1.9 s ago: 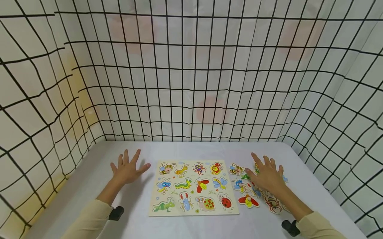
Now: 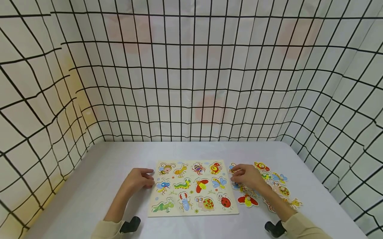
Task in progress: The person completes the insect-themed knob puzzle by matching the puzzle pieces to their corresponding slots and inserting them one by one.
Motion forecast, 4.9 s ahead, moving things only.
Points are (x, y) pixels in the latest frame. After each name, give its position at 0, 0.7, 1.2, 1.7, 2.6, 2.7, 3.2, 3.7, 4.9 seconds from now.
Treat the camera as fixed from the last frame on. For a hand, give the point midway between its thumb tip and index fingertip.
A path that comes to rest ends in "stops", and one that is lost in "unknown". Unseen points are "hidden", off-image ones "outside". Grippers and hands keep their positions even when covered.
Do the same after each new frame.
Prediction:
bee puzzle piece: (233, 168) (233, 168) (233, 168) (234, 169) (234, 168) (234, 168) (234, 168) (226, 164) (193, 162)
right hand: (234, 174) (233, 175) (238, 167) (237, 166) (237, 168) (237, 168) (237, 167) (229, 163) (196, 162)

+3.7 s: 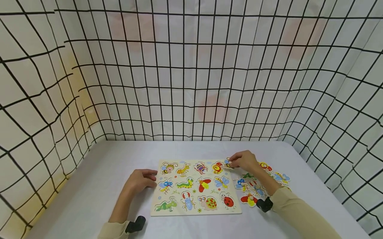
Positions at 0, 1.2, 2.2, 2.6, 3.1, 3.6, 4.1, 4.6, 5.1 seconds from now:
bee puzzle piece: (229, 163) (196, 162) (175, 167) (169, 168) stops
right hand: (232, 162) (198, 161) (177, 166) (171, 168) stops

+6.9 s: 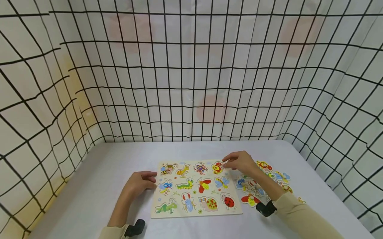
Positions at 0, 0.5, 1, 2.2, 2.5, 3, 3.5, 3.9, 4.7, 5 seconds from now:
orange ant puzzle piece: (301, 200) (301, 200) (301, 200) (301, 200) (293, 202) (293, 202) (293, 202) (293, 202) (284, 189) (278, 184)
right hand: (226, 163) (244, 165) (268, 170) (294, 195) (295, 198) (294, 199) (294, 200) (295, 199) (284, 186) (277, 181)

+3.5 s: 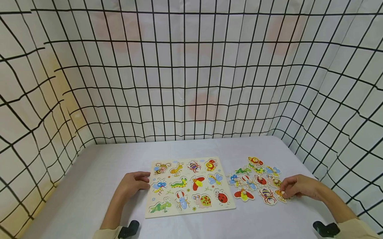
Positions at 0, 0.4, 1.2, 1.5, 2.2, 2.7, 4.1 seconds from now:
orange ant puzzle piece: (282, 195) (282, 194) (274, 182) (268, 178) (248, 170) (237, 167) (207, 163)
right hand: (284, 193) (285, 192) (275, 179) (268, 175) (249, 168) (238, 165) (209, 160)

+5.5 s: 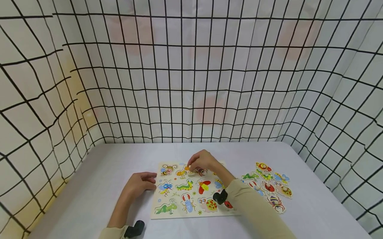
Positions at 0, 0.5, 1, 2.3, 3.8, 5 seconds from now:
orange ant puzzle piece: (190, 169) (187, 170) (184, 172) stops
right hand: (192, 167) (189, 168) (186, 170) (183, 171) (196, 167) (226, 169)

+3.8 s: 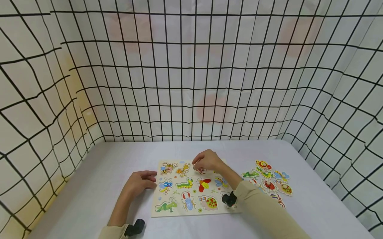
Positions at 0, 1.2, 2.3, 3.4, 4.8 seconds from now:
right hand: (196, 165) (226, 167) (257, 178) (277, 196) (277, 199)

